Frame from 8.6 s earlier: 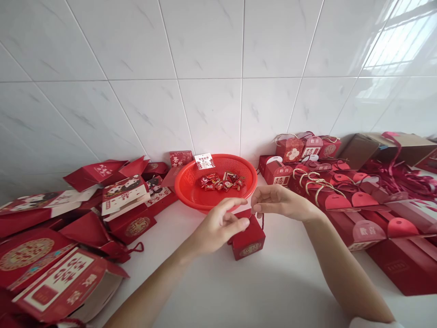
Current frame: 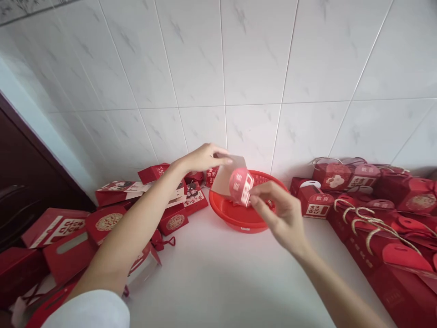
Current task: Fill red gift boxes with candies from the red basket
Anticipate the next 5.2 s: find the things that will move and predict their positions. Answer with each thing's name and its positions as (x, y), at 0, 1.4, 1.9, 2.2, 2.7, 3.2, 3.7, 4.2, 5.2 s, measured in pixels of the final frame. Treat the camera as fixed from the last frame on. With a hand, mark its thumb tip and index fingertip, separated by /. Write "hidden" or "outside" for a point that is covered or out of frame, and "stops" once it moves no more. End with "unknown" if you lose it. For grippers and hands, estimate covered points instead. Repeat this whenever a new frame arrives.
red gift box with rounded flaps and white interior: hidden (253, 262) (253, 274) (256, 265) (257, 256) (259, 249) stops
handful of red wrapped candies: hidden hidden hidden hidden hidden (261, 195) (263, 198) (269, 196) (266, 182)
right hand: (248, 200)/(247, 200) (262, 294)/(251, 238) (276, 319)/(256, 237) (278, 281)/(255, 234) (282, 258)/(261, 234) (272, 177)/(273, 183) (270, 181)/(271, 182) stops

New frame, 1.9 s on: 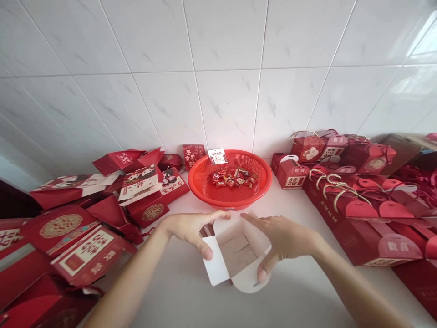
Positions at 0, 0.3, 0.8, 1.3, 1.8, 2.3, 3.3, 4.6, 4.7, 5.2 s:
red gift box with rounded flaps and white interior: (237, 251) (240, 243) (240, 235) (240, 228) stops
handful of red wrapped candies: hidden hidden hidden (243, 175) (245, 177) (251, 175) (247, 161) (248, 163) (249, 161) (253, 164)
left hand: (211, 262)/(231, 216) (217, 260)/(233, 213) (222, 242)/(227, 224) (242, 179)/(243, 172) (237, 188)/(242, 182) (252, 185)/(253, 180) (250, 164)/(249, 164) (245, 159)/(235, 166) (238, 163)/(231, 168) (218, 181)/(218, 176)
right hand: (260, 284)/(239, 215) (261, 251)/(238, 213) (264, 231)/(244, 212) (253, 155)/(254, 161) (251, 159)/(252, 160) (251, 160)/(252, 160) (248, 160)/(253, 161) (254, 154)/(253, 160) (254, 154)/(254, 160) (252, 154)/(251, 156)

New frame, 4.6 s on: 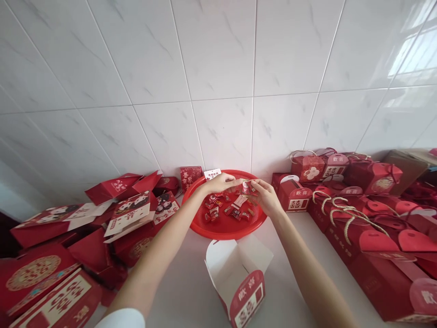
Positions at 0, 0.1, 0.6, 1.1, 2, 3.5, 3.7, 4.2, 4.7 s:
left hand: (243, 183)/(234, 190) (236, 186)/(229, 192) (217, 205)/(216, 199) (218, 197)/(217, 195) (225, 200)/(229, 197) (223, 205)/(227, 199) (218, 201)/(227, 199) (225, 212)/(232, 207) (228, 201)/(230, 205)
right hand: (251, 180)/(251, 185) (251, 180)/(252, 185) (249, 180)/(249, 181) (248, 180)/(247, 183) (247, 181)/(247, 183) (241, 185)/(245, 189) stops

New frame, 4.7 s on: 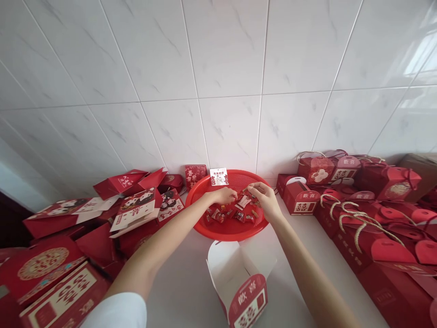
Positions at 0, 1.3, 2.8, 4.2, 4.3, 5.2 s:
handful of red wrapped candies: (247, 193) (248, 196) (251, 191) (246, 197) (243, 201) (232, 205)
left hand: (232, 201)/(234, 205) (239, 213)/(248, 214) (239, 201)/(228, 202) (242, 204)/(242, 195) (241, 207)/(244, 196) (231, 202)/(233, 198)
right hand: (247, 186)/(250, 190) (247, 185)/(250, 189) (252, 181)/(251, 186) (257, 181)/(258, 188) (255, 186)/(254, 191) (240, 209)/(245, 203)

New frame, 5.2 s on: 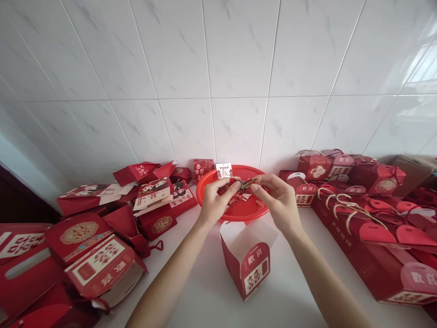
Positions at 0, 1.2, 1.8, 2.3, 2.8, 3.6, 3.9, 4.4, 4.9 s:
handful of red wrapped candies: (244, 185) (243, 186) (242, 184) (241, 190) (241, 196) (241, 203) (245, 209) (240, 203) (243, 212)
left hand: (243, 182)/(243, 182) (239, 181)/(235, 187) (238, 183)/(236, 183) (237, 182)/(236, 183) (240, 185)/(240, 188) (243, 192)/(241, 202) (253, 199)/(256, 205) (243, 191)/(245, 197) (238, 191)/(238, 199)
right hand: (252, 184)/(255, 183) (253, 184)/(253, 188) (248, 189)/(254, 199) (245, 195)/(253, 204) (246, 195)/(253, 204) (249, 184)/(252, 191) (247, 185)/(249, 196) (247, 192)/(245, 194) (249, 210)/(252, 210)

